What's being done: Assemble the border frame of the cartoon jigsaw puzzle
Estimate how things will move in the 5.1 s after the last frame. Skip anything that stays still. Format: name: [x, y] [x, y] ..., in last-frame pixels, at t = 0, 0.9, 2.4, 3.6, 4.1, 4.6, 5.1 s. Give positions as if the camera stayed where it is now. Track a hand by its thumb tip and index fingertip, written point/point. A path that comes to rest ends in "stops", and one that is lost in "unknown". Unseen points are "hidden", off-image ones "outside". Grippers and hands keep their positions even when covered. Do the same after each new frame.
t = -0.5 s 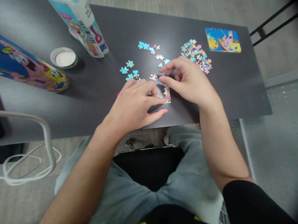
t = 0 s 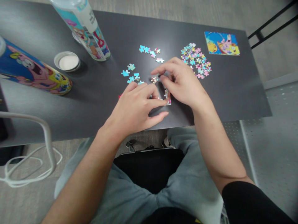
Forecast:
pink and white puzzle piece: [155, 80] [155, 81] [165, 85] stops
light blue puzzle piece: [153, 54] [153, 54] [153, 54] [153, 54] [149, 53] [146, 53] [145, 56]
left hand: [163, 111]/[166, 105] [162, 110]/[166, 106] [163, 110]/[166, 105] [130, 80]/[136, 78] [128, 77]/[133, 75] [130, 77]/[135, 75] [131, 76]/[135, 77]
right hand: [153, 81]/[152, 80] [156, 84]/[158, 83] [164, 84]/[167, 82] [164, 64]/[167, 59] [154, 62]/[157, 58] [147, 58]/[144, 54] [151, 57]/[143, 54]

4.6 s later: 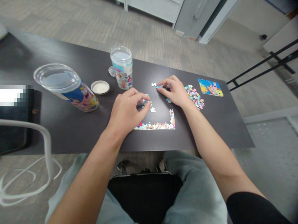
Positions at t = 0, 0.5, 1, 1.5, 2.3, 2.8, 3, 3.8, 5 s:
pink and blue puzzle piece: hidden hidden hidden [164, 88] [170, 95] [171, 103] [171, 104] [171, 107] [171, 107]
light blue puzzle piece: [158, 87] [158, 89] [159, 90] [158, 91] [158, 91] [158, 91] [158, 91] [158, 90] [167, 106]
right hand: [158, 90]/[156, 87] [161, 90]/[155, 86] [160, 92]/[156, 88] [164, 92]/[160, 87] [171, 101]/[172, 97] [170, 109]/[172, 105] [169, 110]/[171, 105] [159, 93]/[158, 89] [166, 109]/[166, 104]

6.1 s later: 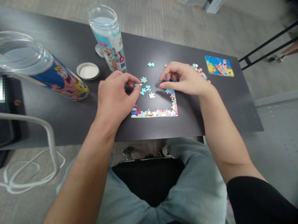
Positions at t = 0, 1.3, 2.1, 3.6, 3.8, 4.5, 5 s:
left hand: [135, 87]/[140, 85] [131, 88]/[136, 85] [128, 87]/[136, 84] [135, 91]/[137, 87] [135, 91]/[136, 87] [133, 88]/[137, 84] [125, 87]/[126, 82]
right hand: [157, 90]/[160, 84] [173, 68]/[172, 68] [171, 82]/[164, 79] [169, 78]/[170, 75] [170, 78]/[170, 78] [167, 80]/[169, 76] [168, 81]/[168, 71]

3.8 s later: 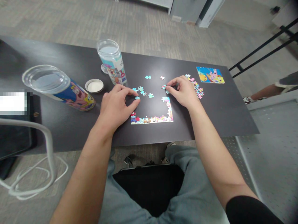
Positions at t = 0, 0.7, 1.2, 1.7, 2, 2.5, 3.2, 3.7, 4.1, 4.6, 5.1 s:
pink and red puzzle piece: [162, 78] [162, 78] [162, 78] [158, 89] [156, 103] [142, 107] [133, 111] stops
teal and red puzzle piece: [164, 86] [164, 86] [164, 86] [164, 86] [164, 86] [164, 86] [164, 86] [165, 87] [166, 88] [159, 91] [134, 106]
left hand: [135, 101]/[136, 97] [133, 98]/[136, 95] [126, 97]/[127, 93] [126, 98]/[128, 94] [127, 98]/[129, 93] [128, 102]/[131, 95] [133, 116]/[134, 101] [133, 110]/[133, 99] [133, 111]/[133, 99] stops
right hand: [167, 87]/[166, 87] [164, 89]/[165, 86] [165, 90]/[165, 81] [161, 92]/[159, 90] [156, 106]/[157, 103] [142, 107]/[146, 106] [136, 109]/[134, 109] [156, 87]/[155, 86] [167, 89]/[168, 86] [160, 90]/[160, 87] [133, 103]/[132, 103]

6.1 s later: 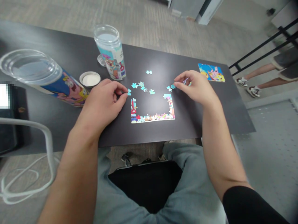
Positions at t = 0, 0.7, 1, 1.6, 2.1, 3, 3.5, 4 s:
teal corner puzzle piece: [152, 92] [152, 92] [152, 93] [142, 93] [133, 97] stops
turquoise puzzle piece: [134, 85] [134, 85] [134, 85] [134, 85] [134, 85] [134, 85] [136, 89] [139, 91]
left hand: [128, 96]/[127, 95] [128, 92]/[133, 91] [125, 95]/[133, 90] [131, 104]/[132, 91] [130, 104]/[132, 91] [130, 103]/[132, 96] [131, 101]/[136, 103] [132, 103]/[136, 102]
right hand: [175, 86]/[174, 83] [156, 93]/[152, 90] [153, 95]/[153, 93] [143, 95]/[142, 94] [133, 98]/[130, 97] [136, 90]/[135, 90] [139, 90]/[137, 89] [141, 92]/[142, 90]

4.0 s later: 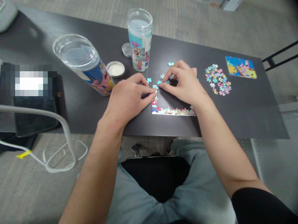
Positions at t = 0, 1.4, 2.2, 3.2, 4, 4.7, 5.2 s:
turquoise puzzle piece: [159, 83] [167, 88] [160, 88] stops
blue edge puzzle piece: hidden [190, 79] hidden [167, 87] [162, 89] stops
left hand: [151, 94]/[155, 94] [159, 94]/[165, 92] [149, 89]/[153, 85] [150, 90]/[155, 85] [151, 90]/[156, 87] [147, 86]/[151, 79] [145, 83]/[148, 80]
right hand: [160, 84]/[162, 82] [191, 83]/[188, 78] [159, 86]/[161, 86] [169, 91]/[167, 87] [165, 90]/[160, 88] [176, 81]/[172, 77] [169, 84]/[173, 83]

